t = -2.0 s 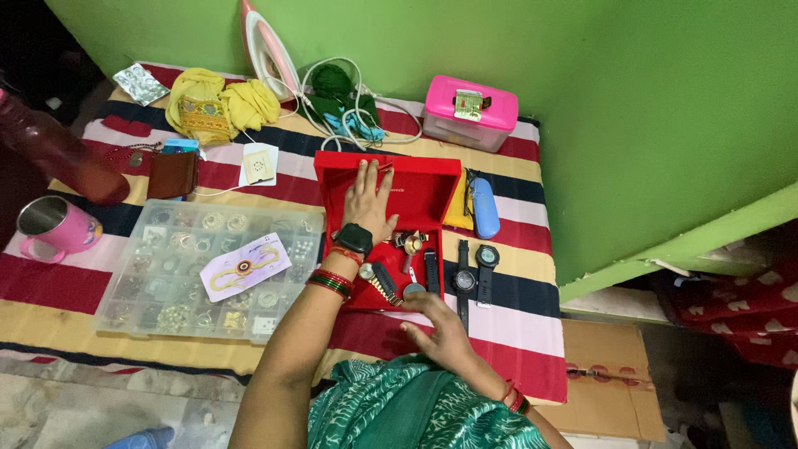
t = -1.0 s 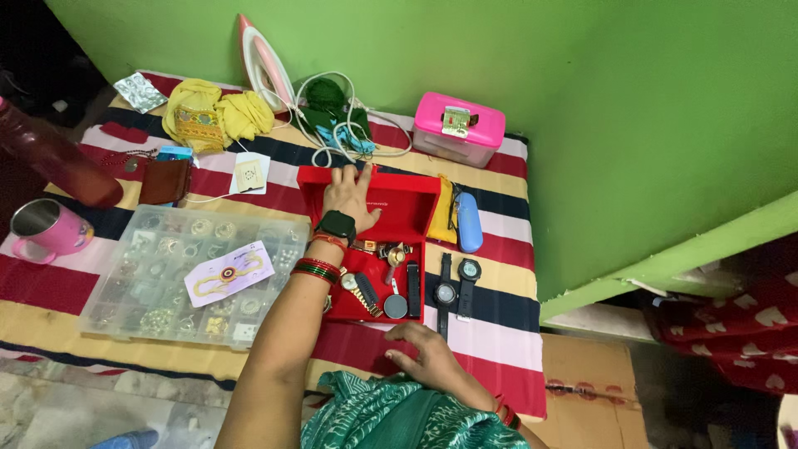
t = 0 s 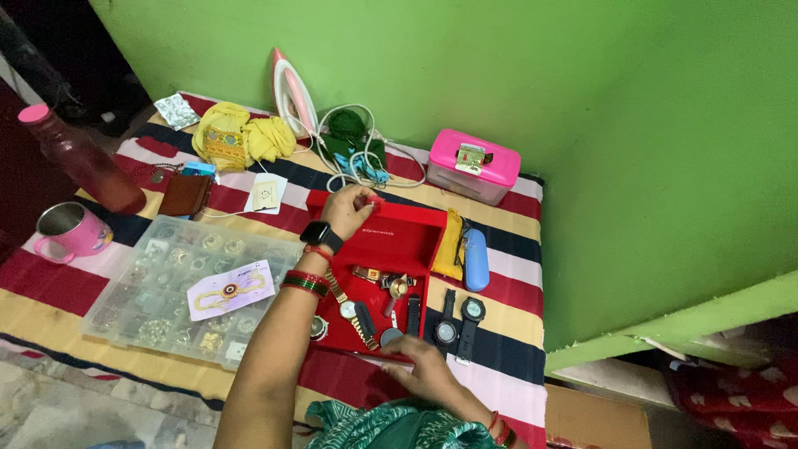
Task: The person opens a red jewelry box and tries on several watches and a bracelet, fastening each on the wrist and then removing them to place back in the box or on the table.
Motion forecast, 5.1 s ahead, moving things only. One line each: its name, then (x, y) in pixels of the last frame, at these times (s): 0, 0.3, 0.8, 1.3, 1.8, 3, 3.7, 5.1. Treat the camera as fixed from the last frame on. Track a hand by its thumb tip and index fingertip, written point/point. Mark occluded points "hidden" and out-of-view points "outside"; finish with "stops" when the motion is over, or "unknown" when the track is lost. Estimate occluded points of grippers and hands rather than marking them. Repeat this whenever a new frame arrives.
black square smartwatch: (319, 234) (318, 257) (325, 267) (327, 264) (326, 260) (335, 217) (342, 232) (396, 298)
left hand: (371, 207)/(371, 198) (366, 217)/(362, 211) (367, 225)/(366, 219) (368, 219)/(370, 209) (371, 216)/(371, 212) (380, 192)/(377, 189) (389, 209)/(377, 208) (442, 261)/(463, 231)
right hand: (383, 369)/(384, 352) (395, 292)/(397, 279) (384, 218)/(383, 211) (383, 225)/(381, 215) (383, 219)/(385, 212) (394, 207)/(395, 205) (395, 203)/(398, 203) (455, 286)/(461, 276)

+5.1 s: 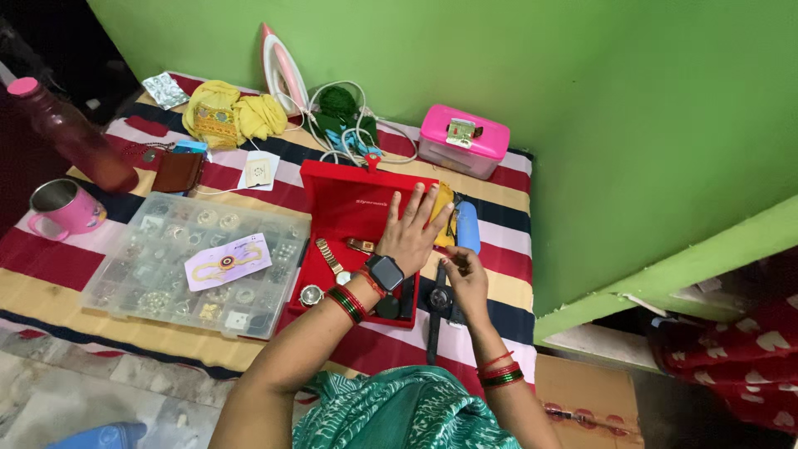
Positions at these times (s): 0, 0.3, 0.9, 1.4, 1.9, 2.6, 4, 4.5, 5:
black square smartwatch: (385, 272) (383, 259) (382, 276) (375, 272) (389, 275) (406, 287) (403, 296) (412, 296) (431, 289)
left hand: (429, 235)/(449, 204) (428, 207)/(432, 198) (425, 211)/(439, 213) (425, 229)/(420, 223) (430, 252)/(428, 242) (438, 329)/(440, 318) (427, 315)/(434, 305) (427, 316)/(435, 308) (421, 290)/(418, 288)
right hand: (444, 261)/(449, 251) (429, 279)/(429, 271) (406, 293)/(398, 289) (423, 292)/(429, 287) (399, 307)/(414, 273) (400, 311)/(402, 272) (406, 304)/(414, 289) (414, 311)/(430, 297) (438, 295)/(452, 288)

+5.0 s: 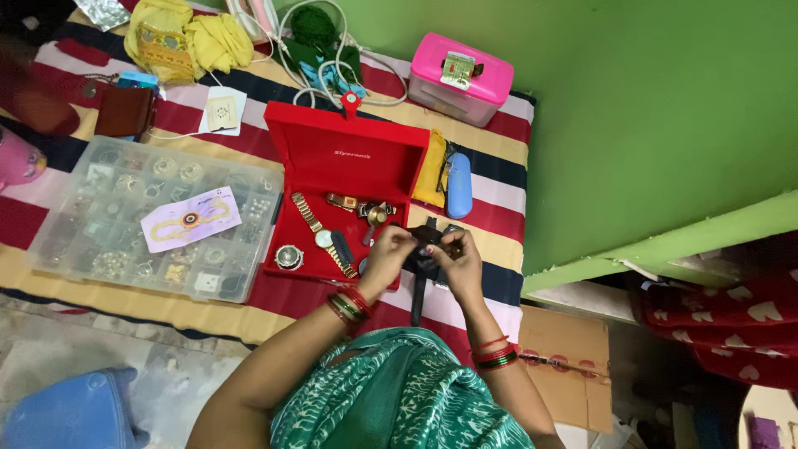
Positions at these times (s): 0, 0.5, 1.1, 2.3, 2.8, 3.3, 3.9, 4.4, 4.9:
black square smartwatch: (423, 243) (421, 250) (422, 244) (479, 239) stops
gold metal-band watch: (323, 238) (323, 238) (323, 238) (323, 238) (323, 238) (323, 238) (318, 236) (328, 214) (318, 206)
left hand: (411, 242)/(408, 239) (404, 237)/(412, 252) (422, 246)/(425, 232) (345, 199)/(344, 191) (280, 221)/(278, 213) (325, 237)/(335, 222) (317, 252)/(334, 228) (336, 231)/(346, 203) (337, 196)/(349, 203)
right hand: (430, 248)/(445, 242) (426, 256)/(442, 249) (427, 265)/(435, 246) (473, 242)/(485, 245) (480, 264)/(483, 270) (393, 269)/(396, 261) (344, 257)/(346, 232) (361, 232)/(356, 228) (362, 226)/(353, 221)

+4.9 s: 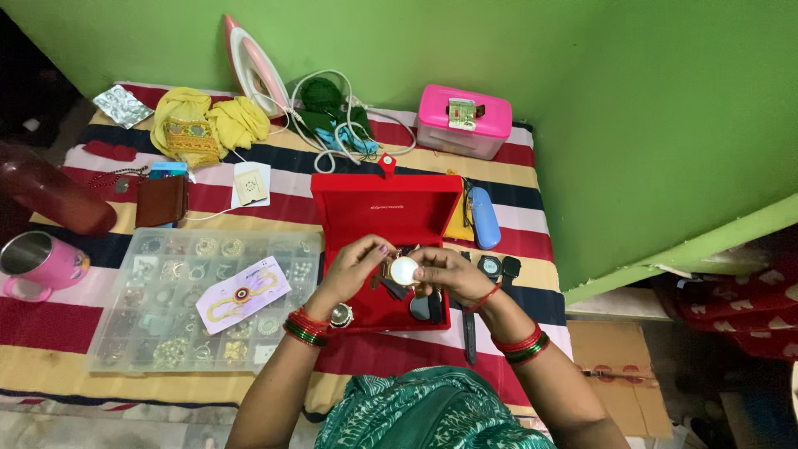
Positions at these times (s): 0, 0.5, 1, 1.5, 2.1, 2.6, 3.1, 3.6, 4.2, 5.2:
gold metal-band watch: (404, 271) (412, 332) (398, 348) (404, 331) (401, 268) (394, 258) (389, 259) (388, 264) (390, 293) (384, 296)
left hand: (384, 248)/(394, 252) (403, 259)/(399, 243) (479, 355)/(473, 343) (454, 272)/(432, 248) (485, 270)/(488, 265) (469, 240)/(469, 237) (463, 229)/(467, 230) (451, 221)/(458, 226) (378, 212)/(402, 228) (365, 221)/(392, 232)
right hand: (415, 274)/(404, 270) (429, 332)/(414, 322) (399, 330)/(379, 316) (418, 286)/(388, 282) (435, 305)/(413, 284) (403, 306)/(401, 287) (409, 308)/(403, 295) (416, 304)/(412, 290) (421, 292)/(422, 284) (416, 290)/(420, 285)

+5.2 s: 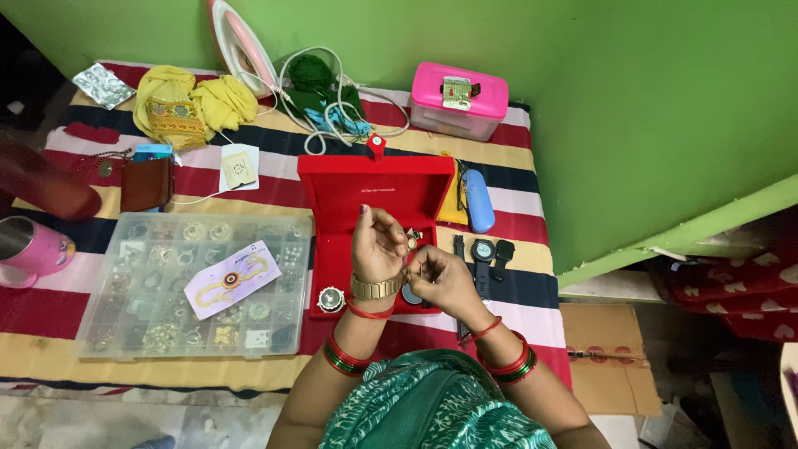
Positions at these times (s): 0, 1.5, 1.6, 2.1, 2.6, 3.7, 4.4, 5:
gold metal-band watch: (375, 287) (375, 298) (375, 300) (377, 305) (379, 310) (377, 318) (378, 319) (381, 324)
left hand: (358, 209)/(385, 221) (358, 217)/(387, 230) (356, 219)/(385, 232) (355, 221)/(386, 235) (342, 229)/(388, 241) (337, 238)/(383, 249) (334, 235)/(382, 247) (338, 247)/(388, 256)
right hand: (410, 279)/(414, 275) (411, 289)/(409, 269) (408, 291)/(410, 272) (407, 298)/(416, 279) (415, 304)/(419, 280) (401, 317)/(410, 293) (416, 306)/(421, 286) (417, 308)/(421, 288)

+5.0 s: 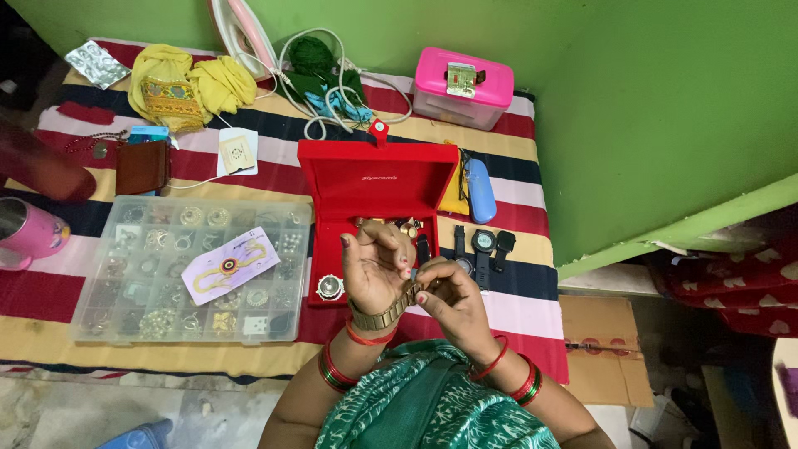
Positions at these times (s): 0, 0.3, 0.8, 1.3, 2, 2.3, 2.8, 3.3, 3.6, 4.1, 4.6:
gold metal-band watch: (380, 316) (382, 309) (403, 262) (395, 277) stops
left hand: (339, 236)/(389, 247) (347, 223)/(388, 239) (414, 227)/(424, 225) (382, 232)/(408, 261) (404, 229)/(424, 243) (401, 223)/(420, 249) (397, 222)/(417, 245) (423, 230)/(430, 226) (417, 228)/(424, 220) (437, 256)/(439, 248) (438, 259)/(442, 252)
right hand: (417, 299)/(422, 280) (415, 303)/(418, 285) (426, 261)/(431, 251) (419, 279)/(428, 267) (423, 281)/(431, 275) (411, 289)/(416, 277) (411, 292)/(409, 269) (406, 293)/(422, 269) (404, 293)/(417, 273) (407, 305)/(403, 281) (408, 305)/(405, 283)

